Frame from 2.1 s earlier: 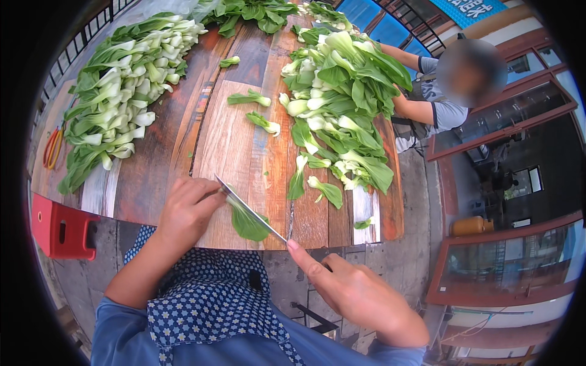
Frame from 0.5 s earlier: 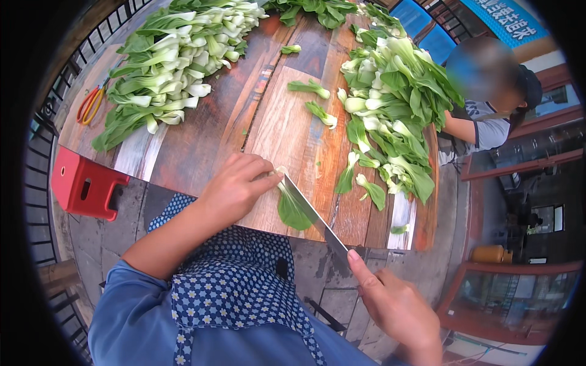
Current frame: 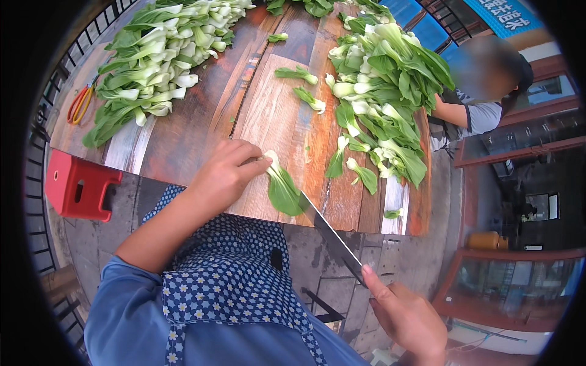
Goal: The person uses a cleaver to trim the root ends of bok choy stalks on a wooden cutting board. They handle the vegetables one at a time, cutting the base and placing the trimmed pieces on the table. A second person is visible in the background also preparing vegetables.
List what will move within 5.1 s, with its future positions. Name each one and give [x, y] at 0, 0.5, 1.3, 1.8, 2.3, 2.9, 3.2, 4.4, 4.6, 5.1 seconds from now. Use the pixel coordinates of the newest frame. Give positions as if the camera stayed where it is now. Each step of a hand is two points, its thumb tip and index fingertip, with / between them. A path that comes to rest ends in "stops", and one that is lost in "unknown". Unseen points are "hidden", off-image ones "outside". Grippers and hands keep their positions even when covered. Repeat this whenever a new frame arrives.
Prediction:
steel cleaver: [339, 245] [347, 243] [350, 213] [335, 223] [345, 215] [360, 151] [357, 152] [364, 153] stops
medium bok choy stalk: [282, 186] [285, 185] [282, 188] [281, 188] [286, 188] [287, 179] [206, 11] hidden hidden outside
left hand: [251, 174]/[267, 161] [252, 175]/[265, 164] [252, 178]/[257, 170] [250, 176]/[262, 164] [259, 176]/[272, 164] [262, 171]/[266, 164] [198, 43]/[205, 34] [248, 67]/[254, 61] [251, 70]/[257, 62] outside
right hand: [376, 307]/[366, 269] [374, 306]/[378, 267] [370, 277]/[378, 239] [359, 281]/[365, 245] [363, 277]/[375, 243] [356, 206]/[381, 180] [353, 207]/[377, 179] [349, 203]/[358, 189] stops

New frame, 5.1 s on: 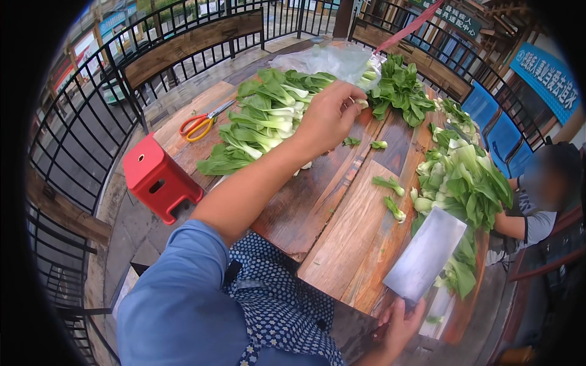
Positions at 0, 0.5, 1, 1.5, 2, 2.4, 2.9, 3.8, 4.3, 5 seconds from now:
steel cleaver: [424, 260] [423, 261] [422, 259] [423, 260] [456, 285] [468, 330] [461, 325] [368, 301] [361, 295] [358, 287]
medium bok choy stalk: [361, 103] [324, 105] hidden hidden hidden hidden hidden hidden hidden hidden
pair of small bok choy pieces: [391, 197] [391, 197] [398, 201] [395, 199] [360, 154] stops
small bok choy stalk: [422, 279] [422, 279] [422, 279] [422, 279] [422, 279] [422, 279] [423, 286] [353, 273] stops
left hand: [356, 107]/[359, 98] [319, 119]/[329, 104] [387, 207]/[399, 198] [386, 200]/[391, 192] [385, 211]/[401, 197] [408, 277]/[422, 272] [405, 275]/[413, 272] [329, 273]/[341, 266] stops
right hand: [400, 300]/[410, 290] [397, 299]/[408, 289] [397, 299]/[406, 290] [396, 300]/[406, 289] [415, 319]/[424, 315] [432, 345]/[437, 345] [424, 342]/[431, 342] [375, 361]/[387, 330] [369, 361]/[376, 326] [374, 362]/[372, 317]

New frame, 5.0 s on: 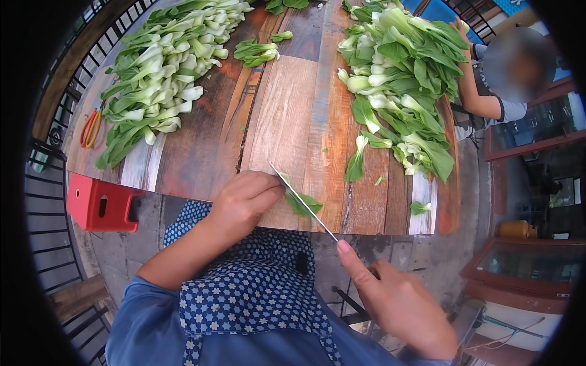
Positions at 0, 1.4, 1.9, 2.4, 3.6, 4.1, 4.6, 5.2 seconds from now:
steel cleaver: [311, 210] [376, 172] [372, 158] [373, 159] [453, 227] [465, 227] [388, 179] [313, 203]
small bok choy stalk: [299, 200] [300, 203] [185, 174] hidden hidden hidden hidden hidden
large broad-leaf bok choy stalk: [432, 154] [432, 154] hidden hidden [436, 160] [446, 175] [307, 208] [303, 204]
left hand: [271, 202]/[281, 190] [281, 195]/[287, 185] [269, 164]/[269, 157] [195, 70]/[242, 88] [405, 152]/[415, 146] [413, 153]/[422, 150] [268, 193]/[282, 178] [261, 194]/[271, 176]
right hand: [370, 294]/[343, 245] [378, 237]/[401, 199] [376, 214]/[401, 185] [372, 217]/[399, 186] [423, 258]/[426, 254] [435, 265]/[438, 257] [396, 266]/[428, 223] [360, 278]/[344, 236]

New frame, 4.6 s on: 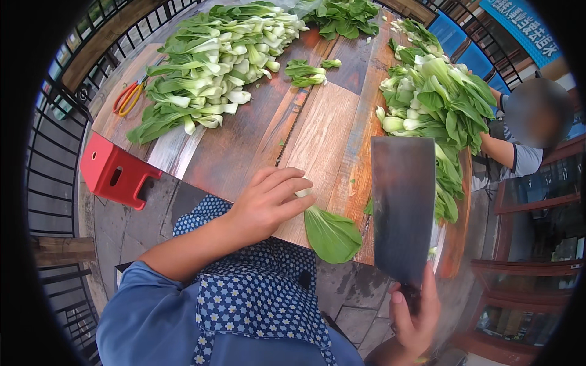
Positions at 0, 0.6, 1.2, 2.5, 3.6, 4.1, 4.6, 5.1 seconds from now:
steel cleaver: [404, 215] [332, 225] [320, 215] [365, 286] [412, 189] [406, 187] stops
large broad-leaf bok choy stalk: [326, 229] [322, 223] [328, 221] [329, 221] [338, 210] outside [226, 26] hidden
left hand: [291, 208]/[308, 196] [284, 207]/[298, 192] [282, 206]/[299, 191] [286, 199]/[298, 188] [292, 199]/[301, 189] [238, 18]/[248, 18] [267, 93]/[281, 66] [248, 56]/[253, 53]
right hand: [396, 295]/[432, 260] [362, 301]/[356, 260] [364, 299]/[344, 251] [385, 355]/[381, 322] [394, 237]/[423, 221] [390, 238]/[420, 222] [385, 239]/[417, 219] [385, 237]/[415, 217]

